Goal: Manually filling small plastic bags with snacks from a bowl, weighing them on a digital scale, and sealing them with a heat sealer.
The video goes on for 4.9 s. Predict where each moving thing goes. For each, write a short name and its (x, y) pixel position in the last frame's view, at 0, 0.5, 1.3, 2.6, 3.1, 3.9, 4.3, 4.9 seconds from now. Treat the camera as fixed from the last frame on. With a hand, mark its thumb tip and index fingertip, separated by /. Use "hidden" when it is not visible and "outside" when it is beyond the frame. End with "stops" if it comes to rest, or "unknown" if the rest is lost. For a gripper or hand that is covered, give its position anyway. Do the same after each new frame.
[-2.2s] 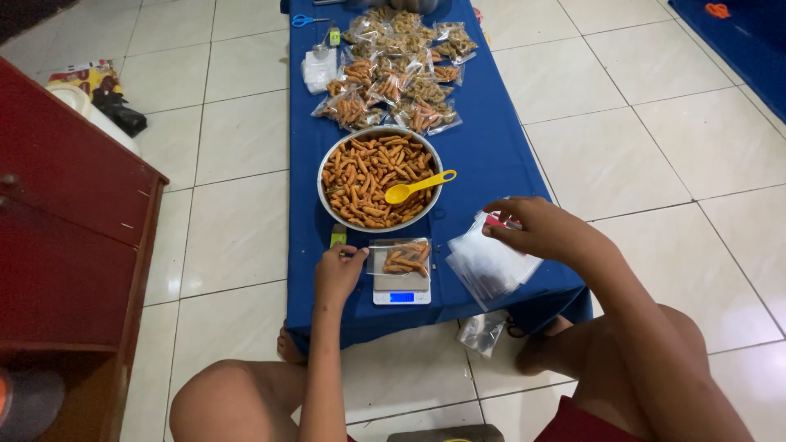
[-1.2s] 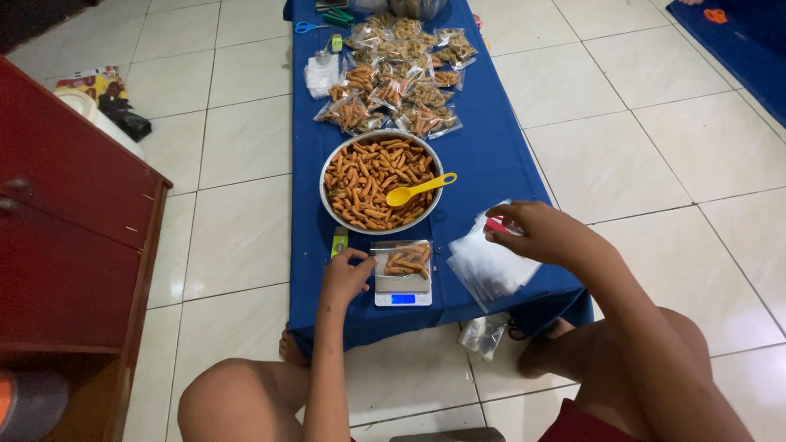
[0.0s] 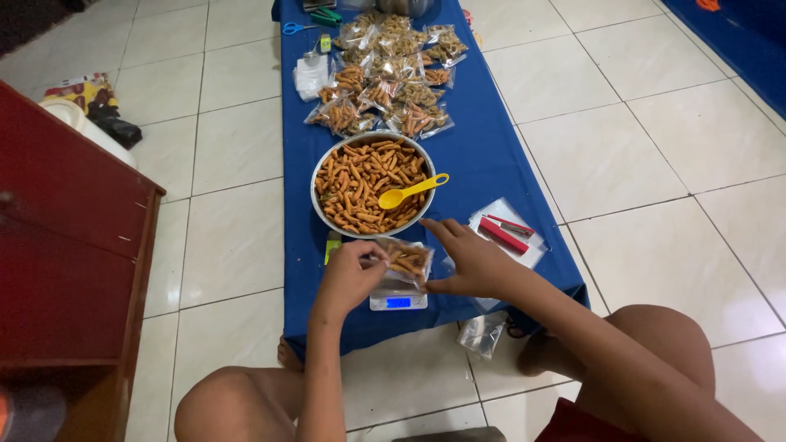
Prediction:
clear plastic bag of snack sticks: (404, 260) (413, 252) (427, 260) (432, 246) (414, 248) (384, 265) stops
left hand: (384, 267)/(391, 264) (383, 236)/(399, 240) (413, 259)/(416, 244) (378, 185)/(366, 169) (409, 233)/(407, 227) (360, 249)/(349, 257) (341, 255)/(330, 261) (341, 261)/(336, 266)
right hand: (424, 290)/(422, 222) (422, 278)/(423, 261) (429, 276)/(428, 279) (452, 258)/(450, 264) (441, 252)/(429, 236) (458, 240)/(447, 226) (472, 227)/(461, 214) (477, 228)/(467, 214)

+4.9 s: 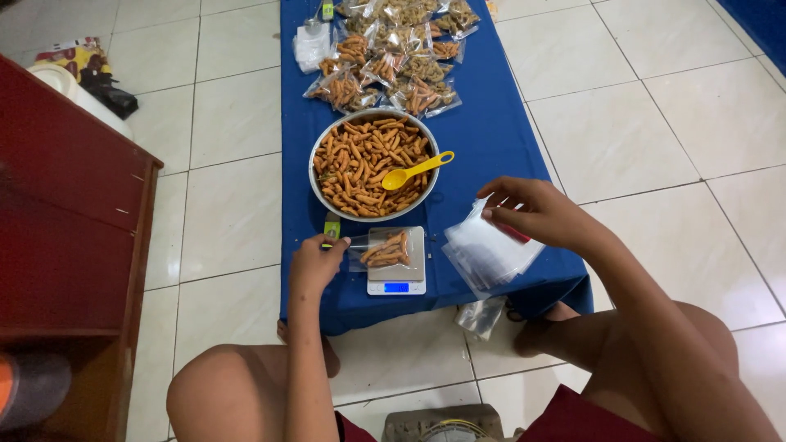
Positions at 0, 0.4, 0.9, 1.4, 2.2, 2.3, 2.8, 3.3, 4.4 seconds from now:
clear plastic bag of snack sticks: (386, 250) (387, 251) (390, 249) (393, 245) (454, 238) (456, 239) (455, 266) (449, 259) (448, 269)
left hand: (344, 244)/(339, 248) (348, 255)/(343, 254) (357, 270)/(360, 264) (381, 240)/(381, 241) (428, 211)/(425, 208) (425, 211)/(423, 207) (428, 221)/(431, 213) (440, 229)/(428, 222) (438, 238)/(434, 230)
right hand: (489, 216)/(479, 200) (491, 216)/(480, 201) (485, 219)/(476, 206) (453, 238)/(448, 216) (479, 210)/(473, 208) (478, 206)/(474, 205) (483, 216)/(475, 203) (480, 222)/(467, 215) (464, 235)/(458, 218)

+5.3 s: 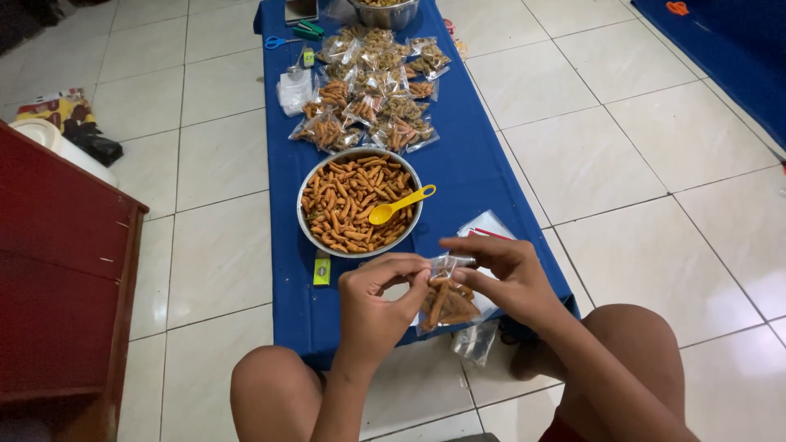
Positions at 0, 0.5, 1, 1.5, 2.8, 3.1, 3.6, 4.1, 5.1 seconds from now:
clear plastic bag of snack sticks: (447, 298) (452, 286) (448, 288) (421, 284) (439, 291) (442, 293) (443, 296) (444, 296) (451, 298)
red stapler: (485, 235) (485, 235) (485, 235) (486, 239) (448, 235) (451, 234) (448, 232) (445, 230) (438, 233)
left hand: (425, 274)/(431, 267) (425, 262)/(429, 253) (426, 261)/(423, 251) (403, 265)/(405, 256) (424, 273)/(431, 263) (427, 274)/(433, 264) stops
right hand: (455, 275)/(444, 246) (457, 265)/(457, 259) (468, 237)/(470, 258) (490, 252)/(501, 239) (462, 184)/(440, 232) (462, 183)/(443, 231) (460, 182)/(442, 228) (458, 185)/(439, 228) (450, 190)/(427, 232)

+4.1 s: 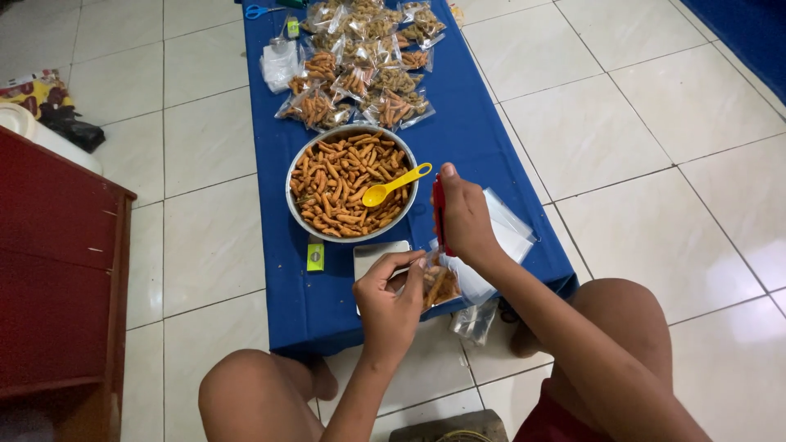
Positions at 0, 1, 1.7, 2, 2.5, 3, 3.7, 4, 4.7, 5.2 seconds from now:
clear plastic bag of snack sticks: (440, 282) (448, 284) (414, 266) (411, 263) (405, 244) (419, 97) (409, 140) stops
red stapler: (440, 215) (431, 218) (464, 178) (483, 269) (478, 258) (471, 241) (483, 257) (482, 256) (495, 240) (485, 251)
small clear plastic bag: hidden hidden hidden hidden hidden hidden hidden (457, 265) (452, 226) (440, 227)
left hand: (422, 263)/(427, 252) (426, 260)/(428, 251) (390, 249)/(389, 242) (382, 248)/(380, 244) (375, 246)/(369, 229) (327, 219)/(327, 202) (364, 229)/(364, 219) (470, 301)/(472, 280) (435, 241)/(437, 240) (416, 264)/(407, 253)
right hand: (454, 163)/(434, 210) (445, 169)/(422, 215) (445, 173)/(467, 185) (469, 236)/(481, 226) (419, 252)/(414, 252) (426, 95)/(429, 107) (468, 262)/(509, 252) (469, 253)/(492, 246) (483, 238)/(499, 234) (473, 200)/(433, 225)

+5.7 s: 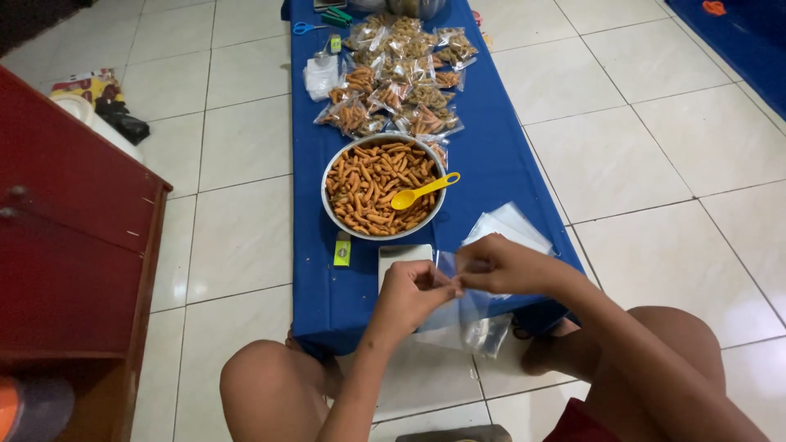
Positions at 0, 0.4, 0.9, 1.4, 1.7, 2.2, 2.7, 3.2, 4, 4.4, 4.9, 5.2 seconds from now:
small clear plastic bag: (447, 298) (449, 276) (456, 279) (451, 284) (450, 296) (392, 244) (352, 214) (329, 193) (319, 190) stops
yellow plastic scoop: (422, 192) (422, 192) (422, 192) (422, 192) (422, 192) (422, 192) (422, 192) (411, 195) (416, 176) (415, 206) (400, 209) (406, 208)
left hand: (463, 285)/(451, 290) (434, 253)/(450, 265) (442, 255)/(453, 265) (455, 266)/(444, 253) (467, 282)/(437, 281) (378, 230)/(375, 217) (362, 190)/(360, 196) (330, 168)/(333, 180) (313, 163)/(319, 177) (313, 160)/(320, 175) (319, 163)/(324, 179) (317, 165)/(322, 181)
right hand: (460, 275)/(462, 285) (461, 248)/(457, 216) (463, 237)/(463, 241) (476, 263)/(463, 264) (481, 289)/(448, 296) (425, 302)/(414, 274) (401, 262)/(363, 209) (430, 191)/(434, 179) (432, 180)/(441, 191) (427, 202)/(436, 204) (412, 210)/(414, 204) (409, 203)/(420, 204)

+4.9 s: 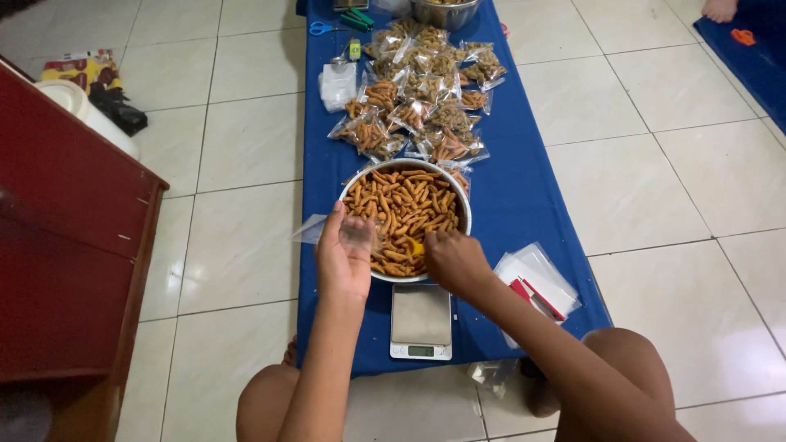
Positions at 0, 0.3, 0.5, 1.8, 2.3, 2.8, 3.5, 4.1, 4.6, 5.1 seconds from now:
small clear plastic bag: (334, 230) (336, 232) (337, 229) (358, 215) (342, 210) (322, 211) (316, 209) (317, 219) (332, 223) (344, 223)
yellow plastic scoop: (419, 248) (425, 248) (419, 248) (414, 208) (382, 189) (423, 240) (413, 264) (422, 249) (416, 243) (434, 215)
left hand: (338, 204)/(342, 221) (335, 205)/(339, 222) (336, 204)/(340, 219) (346, 184)/(355, 205) (324, 188)/(349, 200) (292, 187)/(314, 211) (285, 186)/(308, 207) (290, 197)/(311, 212) (306, 198)/(324, 219) (332, 197)/(354, 206)
right hand: (432, 250)/(434, 244) (430, 243)/(440, 243) (427, 243)/(439, 244) (432, 204)/(439, 208) (408, 192)/(408, 193) (445, 236)/(446, 242) (430, 280)/(444, 271) (432, 256)/(431, 247) (430, 248)/(431, 239) (457, 222)/(450, 214)

